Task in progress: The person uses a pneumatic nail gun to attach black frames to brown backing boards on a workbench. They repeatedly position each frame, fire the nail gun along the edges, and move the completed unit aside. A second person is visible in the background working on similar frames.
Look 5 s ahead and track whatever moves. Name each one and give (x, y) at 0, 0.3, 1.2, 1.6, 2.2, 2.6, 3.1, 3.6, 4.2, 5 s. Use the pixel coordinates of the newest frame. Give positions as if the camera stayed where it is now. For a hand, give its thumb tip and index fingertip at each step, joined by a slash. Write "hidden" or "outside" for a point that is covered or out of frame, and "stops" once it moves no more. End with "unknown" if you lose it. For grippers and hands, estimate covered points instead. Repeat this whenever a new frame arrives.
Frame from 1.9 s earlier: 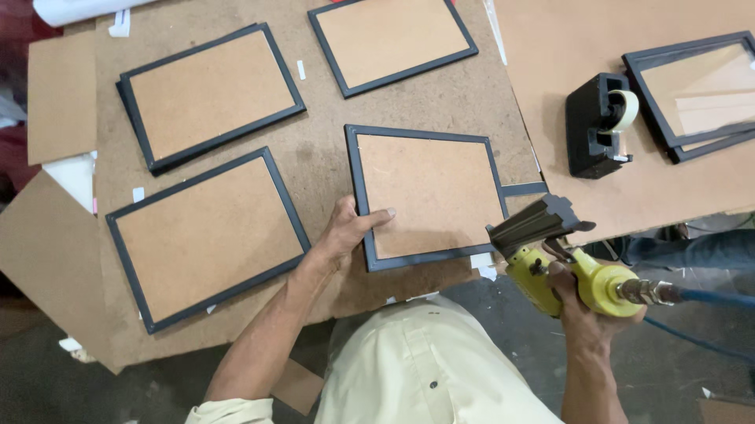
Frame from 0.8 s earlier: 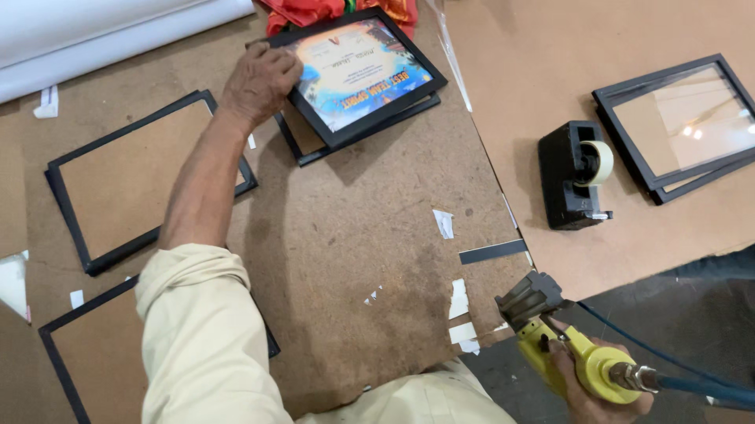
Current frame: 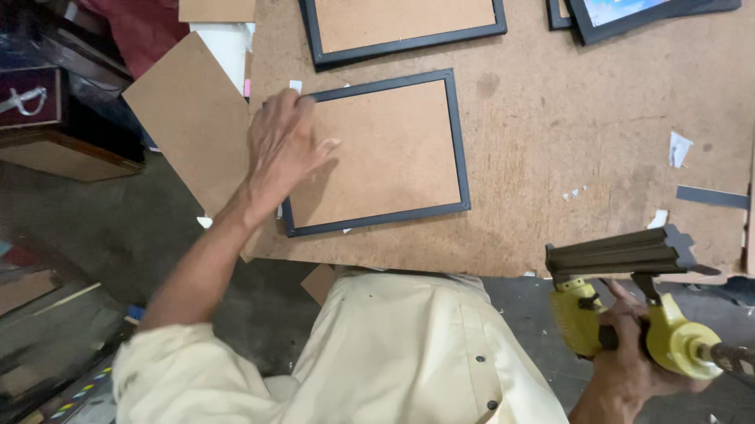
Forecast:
yellow pneumatic nail gun: (625, 300) (593, 265) (722, 210) (720, 195) (699, 203) (654, 180) (608, 181) (603, 187) (570, 149) (547, 212)
black frame with brown backing: (375, 153) (355, 169) (607, 203) (566, 205) (561, 206) (566, 203) (585, 193) (578, 202) (585, 207) (583, 206)
left hand: (329, 149)/(302, 106) (320, 194)/(280, 168) (497, 237)/(483, 197) (565, 249)/(601, 185) (567, 249)/(587, 178) (541, 232)/(542, 161) (521, 222)/(524, 154) (526, 218)/(525, 152) (506, 253)/(495, 208) (510, 266)/(490, 226)
right hand: (622, 305)/(644, 309) (590, 273)/(602, 275) (721, 218)/(750, 221) (720, 192)/(738, 198) (707, 202)/(725, 208) (654, 184)/(670, 192) (604, 194)/(616, 199) (605, 196)/(623, 200) (569, 152)/(588, 140) (554, 217)/(563, 212)

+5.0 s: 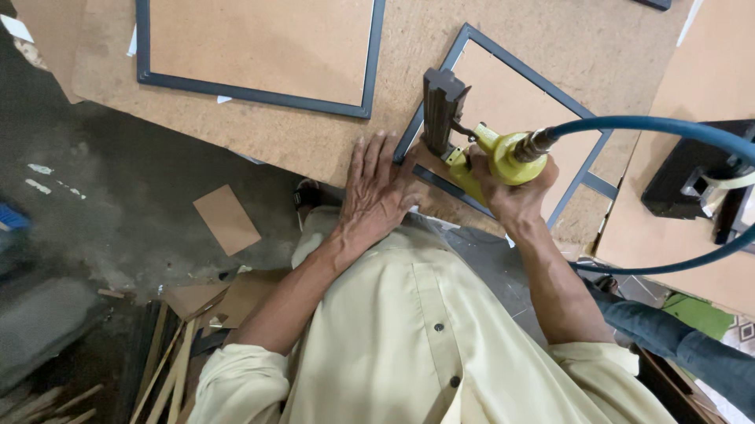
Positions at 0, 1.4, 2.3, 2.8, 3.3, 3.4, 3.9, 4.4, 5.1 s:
yellow pneumatic nail gun: (472, 141) (673, 277) (512, 37) (563, 58) (638, 139) (639, 136) (650, 133) (603, 119) (563, 109)
black frame with brown backing: (505, 130) (467, 120) (490, 99) (493, 117) (484, 122) (485, 129) (484, 141) (492, 135) (503, 133)
left hand: (420, 196)/(414, 147) (435, 117)/(440, 87) (431, 124)/(429, 59) (437, 122)/(435, 42) (444, 141)/(442, 67) (459, 143)/(455, 80) (518, 163)/(547, 112) (486, 146)/(506, 81) (467, 126)/(489, 57)
right hand: (476, 148)/(486, 145) (673, 277)/(694, 289) (507, 53)/(534, 36) (559, 68)/(589, 60) (641, 143)/(646, 156) (639, 143)/(646, 158) (647, 139)/(650, 151) (598, 128)/(604, 138) (562, 119)/(586, 125)

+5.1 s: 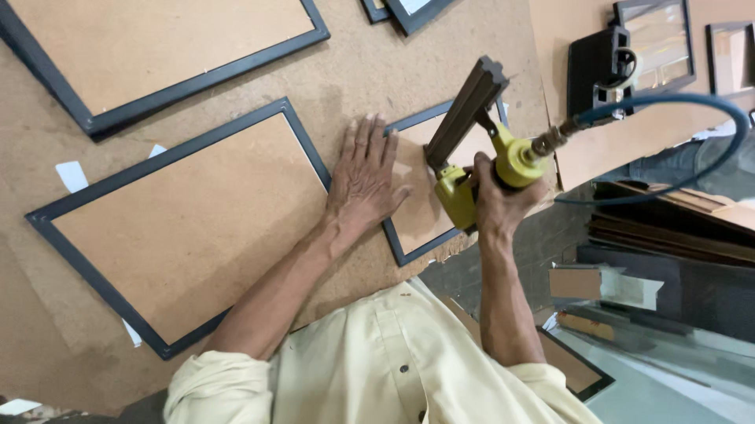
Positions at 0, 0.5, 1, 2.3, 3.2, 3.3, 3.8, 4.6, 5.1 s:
yellow pneumatic nail gun: (478, 144) (450, 139) (454, 147) (444, 187) (482, 189) (499, 187) (530, 189) (548, 239) (502, 209)
black frame with brown backing: (442, 179) (450, 171) (449, 168) (433, 163) (430, 162) (432, 167) (452, 161) outside outside
left hand: (411, 190)/(390, 127) (392, 190)/(379, 140) (384, 171)/(369, 128) (406, 254)/(381, 232) (401, 244)/(368, 230) (410, 241)/(362, 225) (408, 214)/(390, 194) outside (217, 151)/(182, 101)
right hand: (483, 153)/(502, 147) (453, 150)/(463, 143) (461, 151)/(470, 140) (448, 194)/(450, 180) (482, 194)/(488, 178) (503, 191)/(509, 182) (532, 194)/(540, 190) (552, 246)/(565, 234) (516, 217)/(520, 196)

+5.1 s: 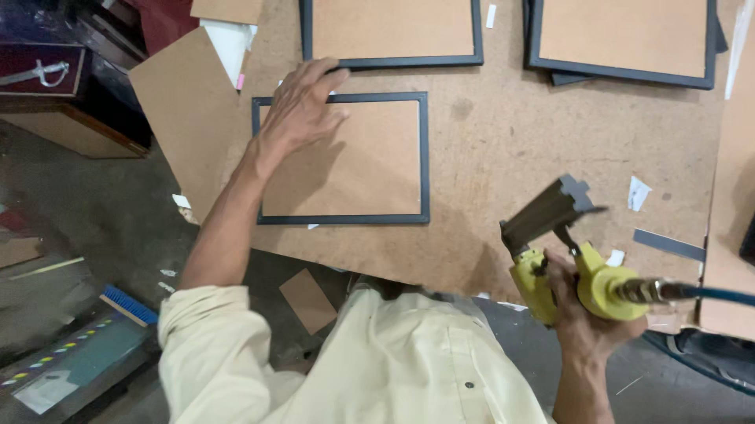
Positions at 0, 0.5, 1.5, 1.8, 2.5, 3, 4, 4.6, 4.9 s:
yellow pneumatic nail gun: (566, 259) (456, 116) (445, 103) (394, 124) (383, 113) (389, 165) (365, 127) (341, 114) (343, 111)
black frame with brown backing: (342, 159) (322, 154) (330, 154) (328, 150) (328, 155) (363, 154) (362, 157) (365, 149) (368, 147)
loose brown backing board: (189, 118) (189, 118) (189, 118) (189, 118) (189, 118) (242, 120) (241, 91) stops
left hand: (351, 113)/(348, 73) (386, 165)/(403, 122) (389, 165)/(405, 123) (343, 163)/(349, 120) (337, 162)/(339, 113) (251, 140)/(218, 112) (310, 222)/(320, 156) (315, 218)/(326, 155) (318, 217)/(326, 154)
right hand: (577, 269)/(594, 256) (454, 118)/(472, 121) (446, 109)/(461, 109) (392, 133)/(404, 135) (383, 123)/(392, 125) (390, 168)/(406, 164) (360, 138)/(372, 139) (336, 125)/(344, 129) (341, 120)/(351, 123)

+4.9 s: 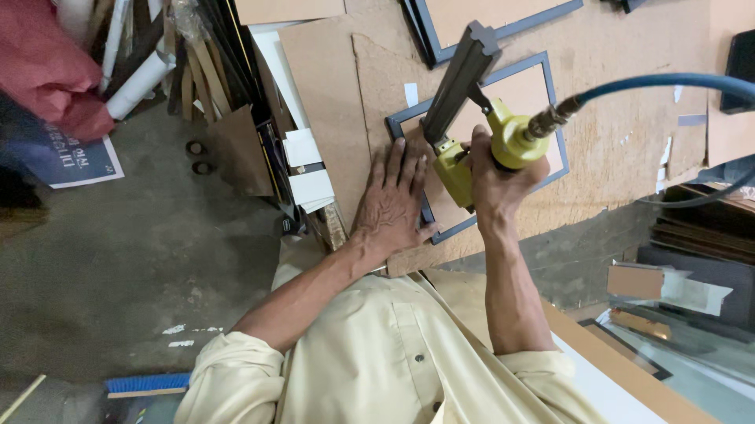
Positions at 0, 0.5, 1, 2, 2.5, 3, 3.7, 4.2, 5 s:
yellow pneumatic nail gun: (474, 120) (528, 134) (488, 124) (495, 158) (490, 172) (568, 186) (600, 209) (707, 196) (663, 107)
black frame with brown backing: (481, 146) (502, 165) (494, 184) (494, 166) (485, 153) (499, 148) (512, 138) (533, 143) (571, 151)
left hand: (437, 229)/(418, 161) (444, 193)/(447, 150) (482, 262)/(456, 211) (481, 252)/(453, 209) (473, 245)/(447, 203) (489, 221)/(457, 204) (517, 115)/(490, 84) (549, 124)/(519, 116) (514, 180)/(492, 120)
right hand: (477, 132)/(489, 133) (528, 137)/(544, 134) (492, 127)/(502, 114) (495, 165)/(504, 156) (490, 178)/(498, 166) (568, 190)/(576, 181) (596, 224)/(605, 221) (691, 222)/(707, 213) (659, 116)/(675, 109)

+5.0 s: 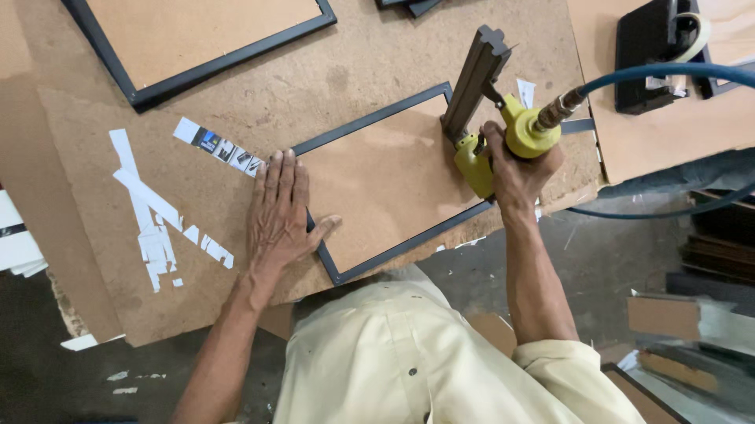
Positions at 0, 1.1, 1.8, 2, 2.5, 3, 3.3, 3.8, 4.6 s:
yellow pneumatic nail gun: (493, 118) (420, 116) (409, 118) (378, 149) (363, 137) (366, 148) (355, 119) (379, 149) (453, 151)
black frame with brown backing: (383, 183) (374, 182) (367, 174) (372, 171) (375, 170) (374, 166) (391, 165) (378, 150) (378, 150)
left hand: (340, 218)/(297, 159) (343, 210)/(307, 155) (341, 207)/(305, 153) (338, 200)/(306, 150) (333, 195)/(306, 155) (326, 201)/(312, 157) (344, 223)/(326, 190) (352, 242)/(328, 212) (355, 237)/(317, 212)
right hand: (489, 128)/(509, 117) (419, 129)/(431, 128) (412, 132)/(426, 125) (378, 161)/(390, 159) (365, 151)/(380, 143) (373, 153)/(378, 132) (353, 128)/(365, 116) (383, 157)/(393, 142) (455, 156)/(458, 146)

